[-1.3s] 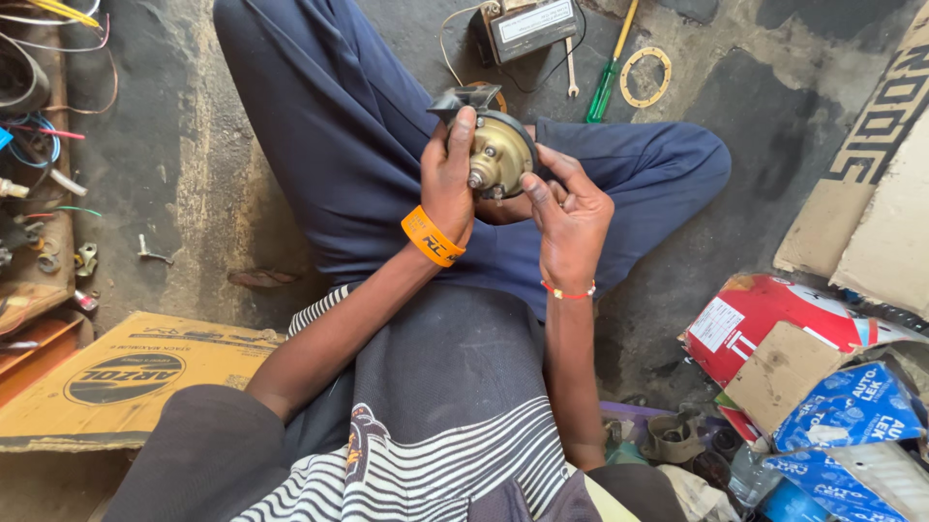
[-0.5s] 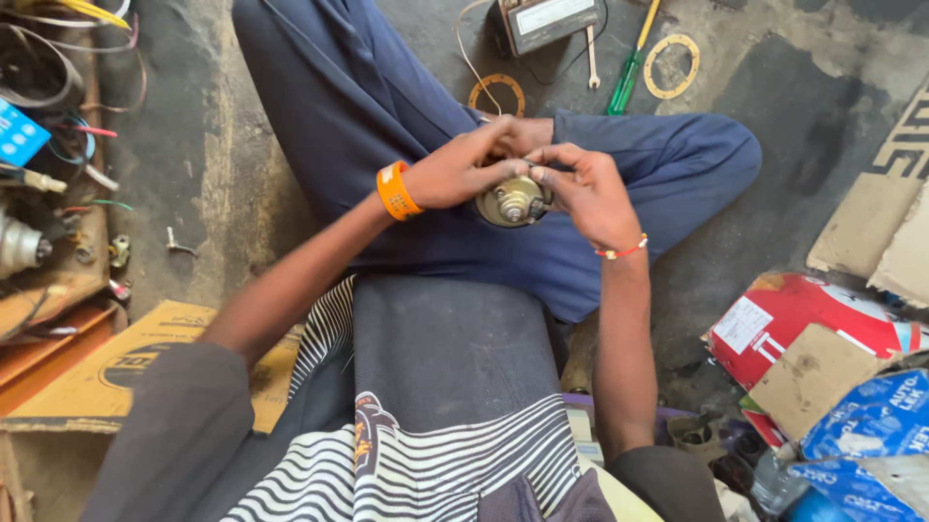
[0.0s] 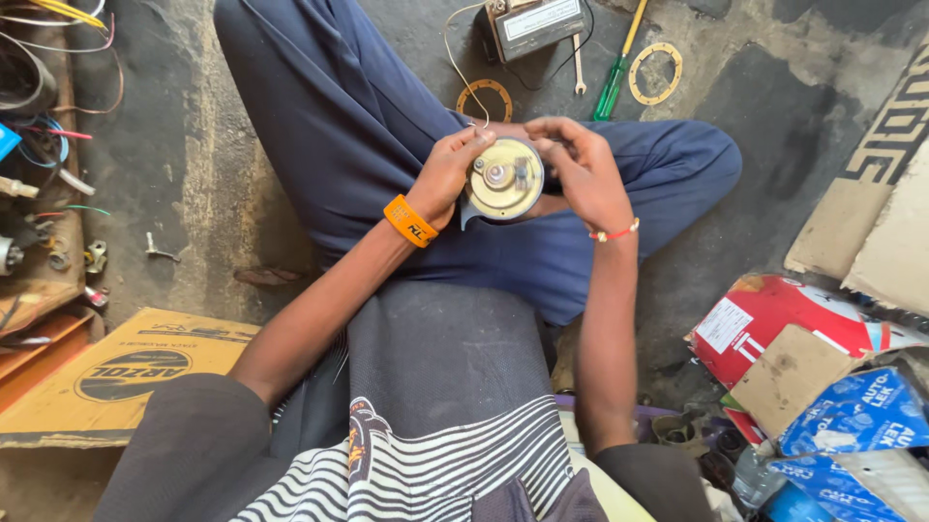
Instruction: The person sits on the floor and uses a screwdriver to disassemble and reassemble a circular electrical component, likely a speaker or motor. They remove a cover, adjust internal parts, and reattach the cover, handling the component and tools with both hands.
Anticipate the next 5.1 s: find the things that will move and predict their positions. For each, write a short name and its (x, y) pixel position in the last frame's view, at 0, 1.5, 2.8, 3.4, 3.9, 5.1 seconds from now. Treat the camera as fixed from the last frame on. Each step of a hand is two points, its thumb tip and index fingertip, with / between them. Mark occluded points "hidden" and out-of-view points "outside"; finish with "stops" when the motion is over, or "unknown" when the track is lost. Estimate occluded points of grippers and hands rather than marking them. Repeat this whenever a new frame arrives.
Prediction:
round brass and black horn: (504, 180) (492, 137) (500, 155) (500, 141) (531, 156) (503, 111)
left hand: (490, 136)/(504, 143) (452, 103)/(477, 106) (473, 126)/(506, 125) (465, 120)/(476, 127) (489, 119)/(488, 148) (499, 105)/(505, 90)
right hand: (539, 146)/(528, 134) (524, 164)/(522, 159) (514, 178)/(517, 168) (515, 172)/(537, 158) (568, 166)/(582, 142) (509, 11)/(499, 5)

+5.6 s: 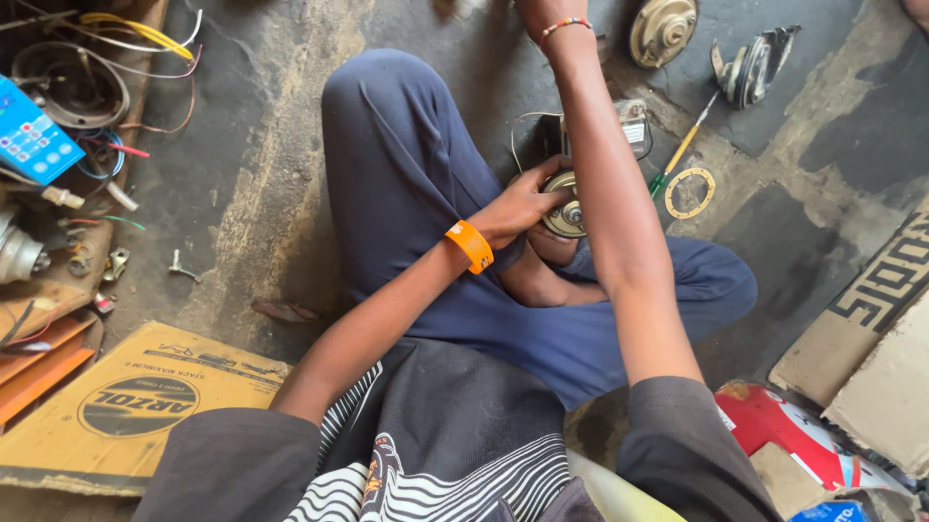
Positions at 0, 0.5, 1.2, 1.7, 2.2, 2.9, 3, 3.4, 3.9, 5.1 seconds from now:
round brass and black horn: (563, 206) (578, 210) (644, 184) (660, 179) (655, 169) (655, 170) (655, 169) (652, 173) stops
left hand: (574, 196)/(588, 172) (585, 202)/(593, 181) (648, 191)/(658, 161) (661, 196)/(677, 160) (657, 183)/(669, 147) (658, 182)/(669, 147) (659, 183)/(669, 146) (657, 180)/(669, 147) (654, 180)/(665, 150) (655, 183)/(662, 154)

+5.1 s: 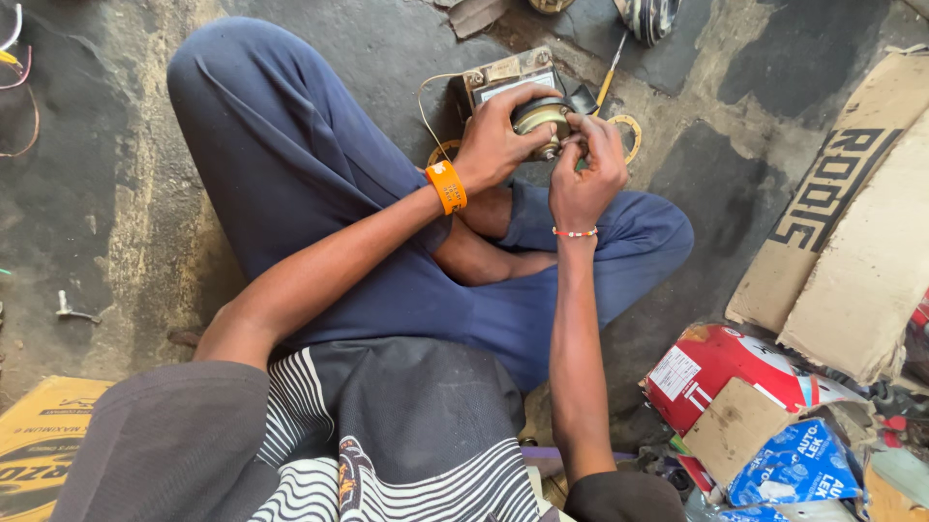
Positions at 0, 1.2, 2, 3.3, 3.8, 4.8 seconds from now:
round brass and black horn: (541, 120) (541, 124) (541, 124) (556, 87) (554, 87) (563, 99)
left hand: (552, 131)/(554, 100) (553, 128)/(553, 97) (553, 128)/(551, 93) (531, 100)/(529, 74) (540, 68)/(550, 58) (559, 142)/(551, 73)

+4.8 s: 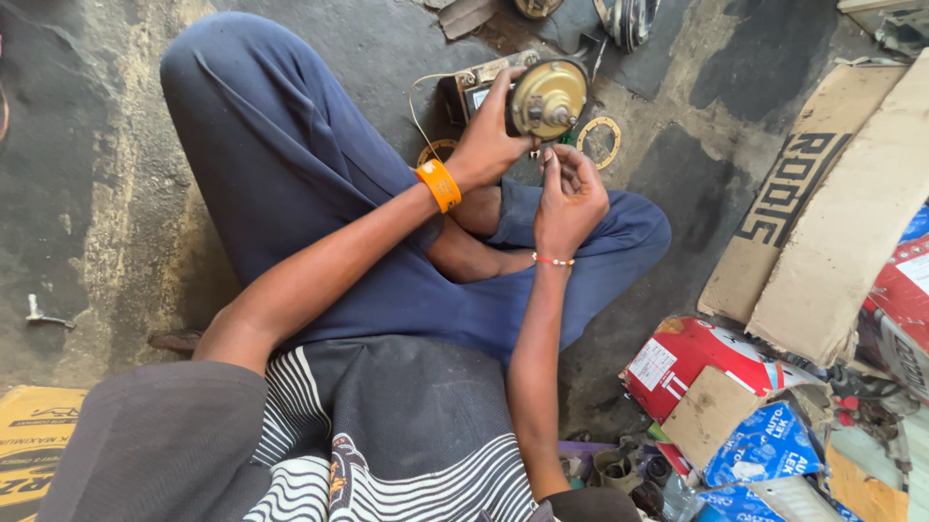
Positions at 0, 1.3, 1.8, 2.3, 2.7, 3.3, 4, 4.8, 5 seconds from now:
left hand: (545, 140)/(538, 73) (540, 145)/(530, 85) (540, 147)/(531, 86) (541, 148)/(532, 91) (539, 144)/(530, 90) (541, 140)/(539, 90) stops
right hand: (552, 155)/(557, 149) (550, 155)/(554, 147) (548, 158)/(555, 150) (548, 159)/(554, 153) (544, 166)/(559, 150) (533, 162)/(551, 143) (529, 161)/(552, 141) (523, 163)/(536, 146) (524, 160)/(547, 136)

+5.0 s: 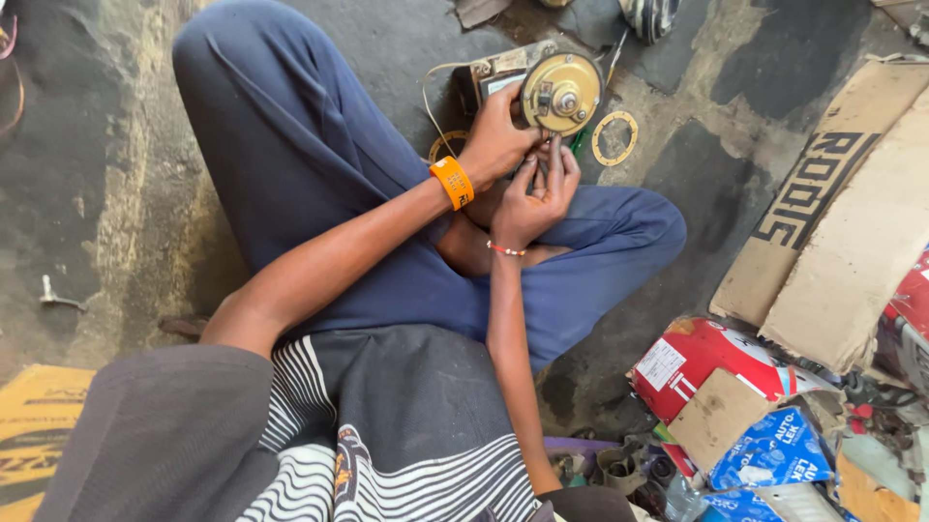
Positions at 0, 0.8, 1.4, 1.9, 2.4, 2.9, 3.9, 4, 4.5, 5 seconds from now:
round brass and black horn: (562, 94) (512, 30) (516, 90) (521, 104) (521, 105) (520, 106) (531, 115) (533, 118) (528, 107) (526, 101)
small silver wrench: hidden (539, 106) (589, 150) (618, 104) (603, 82) (568, 139) (588, 159) (588, 161) (570, 155) (571, 155)
left hand: (548, 126)/(549, 87) (494, 46)/(504, 6) (538, 85)/(529, 54) (541, 115)/(540, 68) (537, 127)/(544, 72) (538, 127)/(540, 72) (548, 147)/(560, 91) (547, 150)/(560, 94) (551, 128)/(546, 71) (553, 116)/(539, 54)
right hand: (532, 154)/(557, 129) (533, 125)/(543, 123) (588, 166)/(584, 160) (601, 118)/(662, 73) (599, 81)/(635, 41) (567, 140)/(566, 127) (577, 165)/(575, 152) (572, 166)/(571, 153) (564, 153)/(564, 153) (570, 157)/(568, 153)

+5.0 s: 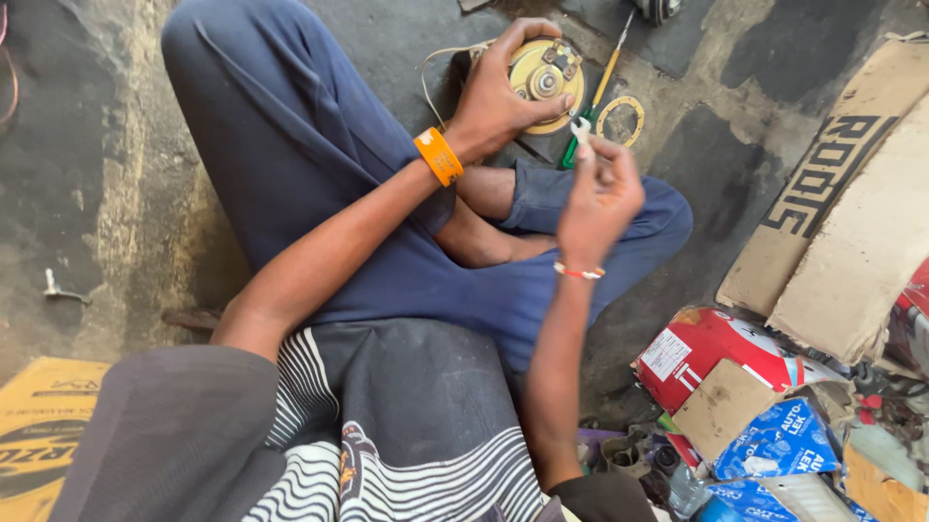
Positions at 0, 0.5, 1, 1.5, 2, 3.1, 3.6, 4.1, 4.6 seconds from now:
round brass and black horn: (543, 84) (552, 103) (547, 90) (558, 107) (556, 113) (550, 109) (555, 109) (550, 137) (544, 92)
small silver wrench: (586, 142) (598, 147) (578, 135) (602, 150) (620, 157) (608, 152) (613, 155) (604, 178) (589, 123)
left hand: (570, 101)/(559, 35) (573, 127)/(576, 65) (575, 101)/(562, 38) (556, 95)/(602, 41) (562, 106)/(597, 91) (554, 90)/(594, 87) (555, 91)/(597, 93) (559, 117)/(586, 123) (556, 87)/(576, 66)
right hand: (585, 144)/(583, 140) (588, 152)/(585, 140) (578, 134)/(580, 121) (603, 150)/(605, 143) (613, 158)/(613, 145) (605, 153)/(602, 144) (609, 159)/(607, 149) (595, 177)/(592, 172) (589, 120)/(582, 130)

